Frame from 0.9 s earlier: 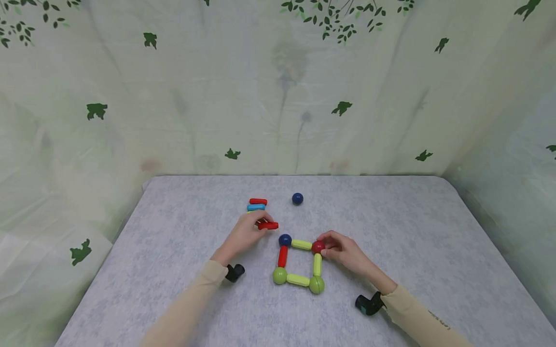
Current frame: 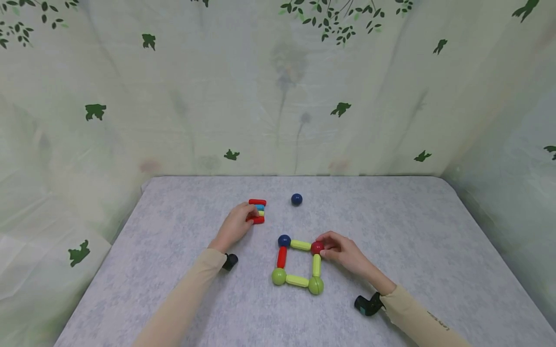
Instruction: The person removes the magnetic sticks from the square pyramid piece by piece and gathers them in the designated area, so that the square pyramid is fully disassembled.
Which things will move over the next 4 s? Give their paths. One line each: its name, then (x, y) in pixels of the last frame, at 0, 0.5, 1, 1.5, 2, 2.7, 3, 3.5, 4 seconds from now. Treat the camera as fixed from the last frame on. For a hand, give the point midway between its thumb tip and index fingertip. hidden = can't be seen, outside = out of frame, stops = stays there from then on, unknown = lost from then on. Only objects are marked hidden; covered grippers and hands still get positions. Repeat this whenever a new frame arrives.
dark blue magnetic ball: (284, 241) (284, 241) (284, 241) (285, 241) (285, 242) (284, 241) (282, 240) (285, 223) (287, 211)
left hand: (248, 219) (260, 227) (277, 239) (283, 242) (284, 243) (279, 243) (278, 243) (281, 223) (283, 210)

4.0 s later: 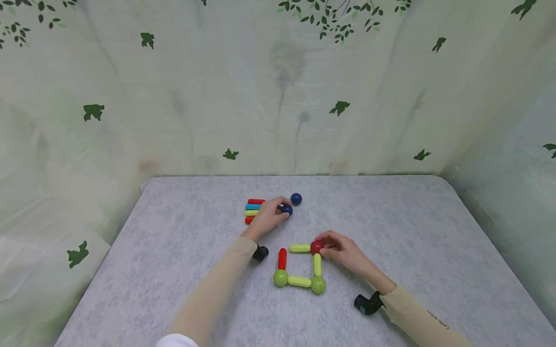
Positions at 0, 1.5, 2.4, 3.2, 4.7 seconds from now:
red magnetic stick: (282, 259) (282, 259) (282, 261) (280, 263) (257, 230)
left hand: (282, 209) (276, 233) (277, 262) (276, 268) (253, 232)

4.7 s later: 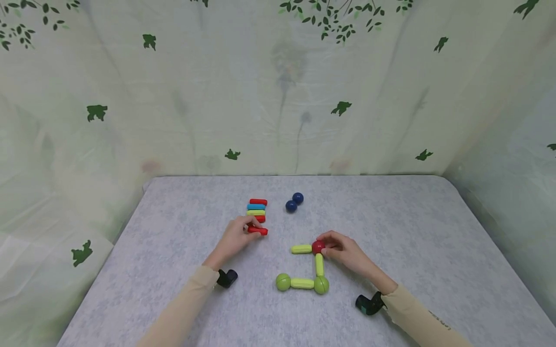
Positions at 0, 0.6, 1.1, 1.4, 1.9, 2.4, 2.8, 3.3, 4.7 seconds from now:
green magnetic ball: (283, 281) (283, 281) (283, 281) (283, 281) (283, 281) (283, 282) (283, 281) (283, 281) (291, 225)
left hand: (254, 232) (249, 226) (250, 224) (250, 226) (269, 257) (281, 283) (282, 286) (283, 286) (288, 225)

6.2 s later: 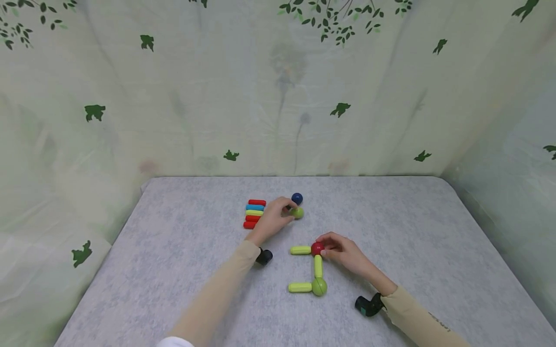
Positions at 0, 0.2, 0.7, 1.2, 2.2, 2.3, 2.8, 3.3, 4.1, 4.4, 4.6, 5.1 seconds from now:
lime green magnetic stick: (301, 251) (301, 251) (301, 251) (300, 252) (297, 250) (296, 250) (279, 245) (257, 237) (251, 234) stops
left hand: (288, 213) (286, 221) (289, 249) (296, 251) (295, 251) (293, 251) (274, 244) (252, 237) (244, 231) (260, 245) (274, 262) (292, 286)

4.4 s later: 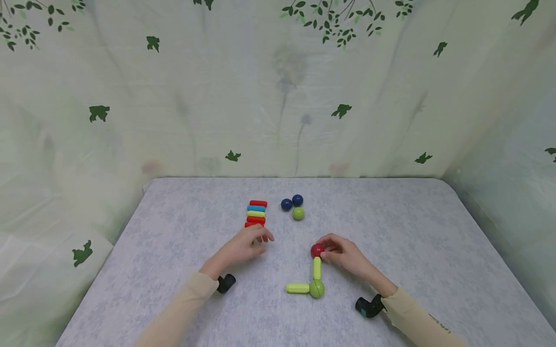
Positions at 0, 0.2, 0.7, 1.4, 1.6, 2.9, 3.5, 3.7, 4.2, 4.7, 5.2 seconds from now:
lime green magnetic stick: (298, 288) (298, 288) (298, 288) (300, 287) (300, 287) (253, 240) stops
green magnetic ball: (317, 288) (317, 288) (317, 288) (317, 288) (317, 288) (317, 288) (318, 286) (314, 284) (293, 265) (292, 265) (289, 255)
lime green magnetic stick: (317, 268) (317, 268) (317, 268) (317, 268) (317, 268) (317, 268) (320, 266) (320, 266) (310, 259) stops
left hand: (261, 245) (275, 262) (294, 287) (297, 288) (296, 288) (247, 240) (251, 241) (260, 248) (282, 264) (289, 267) (288, 256)

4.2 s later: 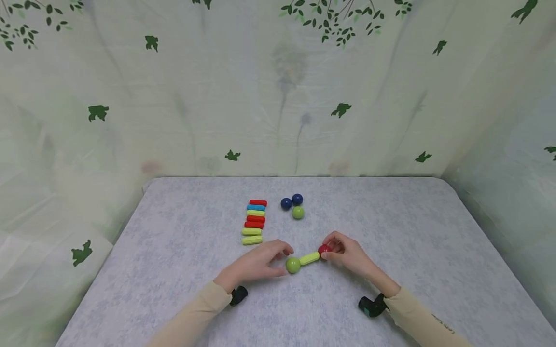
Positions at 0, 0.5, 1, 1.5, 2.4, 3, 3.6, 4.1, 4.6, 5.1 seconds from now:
green magnetic ball: (293, 264) (292, 264) (289, 254) (292, 230) (290, 212) stops
lime green magnetic stick: (309, 258) (308, 259) (309, 262) (309, 261) (308, 260) (308, 260) (309, 259) (302, 256) (266, 247) (252, 249)
red magnetic ball: (325, 252) (324, 253) (324, 255) (324, 254) (325, 253) (325, 254) (325, 254) (325, 254) (323, 247) (320, 231)
left hand: (282, 263) (289, 266) (288, 255) (288, 230) (285, 213) (291, 238) (302, 259) (294, 255) (260, 248) (245, 250)
right hand: (315, 249) (314, 251) (313, 251) (313, 251) (313, 251) (314, 250) (314, 250) (314, 250) (313, 243) (310, 228)

